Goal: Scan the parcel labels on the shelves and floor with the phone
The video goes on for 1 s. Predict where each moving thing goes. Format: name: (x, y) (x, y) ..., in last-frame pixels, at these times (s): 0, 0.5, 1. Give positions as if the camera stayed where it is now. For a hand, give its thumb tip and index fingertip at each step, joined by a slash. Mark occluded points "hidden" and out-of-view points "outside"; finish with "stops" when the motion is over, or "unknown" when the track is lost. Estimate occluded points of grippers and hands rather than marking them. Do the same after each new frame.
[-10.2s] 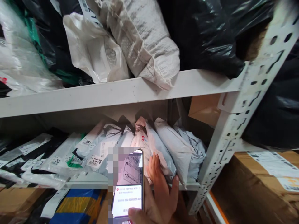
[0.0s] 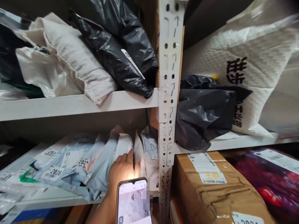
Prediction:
white mailer with red logo: (122, 149) (121, 142) (121, 142)
white bubble-wrap parcel: (139, 156) (136, 154) (135, 147)
left hand: (133, 161)/(134, 151) (126, 157)/(130, 155) (131, 153)/(127, 152)

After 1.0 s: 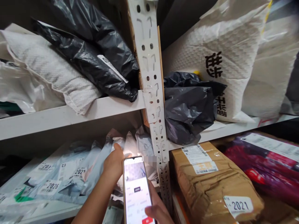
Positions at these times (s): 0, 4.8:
white bubble-wrap parcel: (131, 149) (124, 179)
left hand: (128, 156)/(124, 156) (139, 156)/(137, 151)

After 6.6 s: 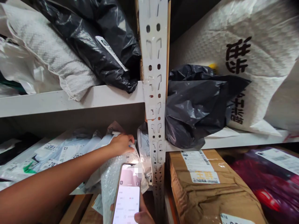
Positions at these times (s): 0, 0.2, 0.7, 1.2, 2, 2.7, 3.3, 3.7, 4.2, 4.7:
left hand: (132, 150)/(132, 145) (133, 150)/(133, 144) (133, 147)/(133, 148) (132, 153)/(134, 146) (132, 152)/(136, 145) (134, 147)/(135, 148) (130, 152)/(136, 142) (130, 155)/(136, 146) (132, 153)/(136, 147) (133, 152)/(135, 151)
right hand: (135, 218)/(126, 182) (134, 219)/(126, 182) (131, 223)/(127, 182) (132, 219)/(126, 184) (134, 216)/(127, 181) (134, 217)/(128, 181) (133, 216)/(126, 183) (133, 216)/(128, 180) (135, 214)/(128, 180) (133, 219)/(127, 181)

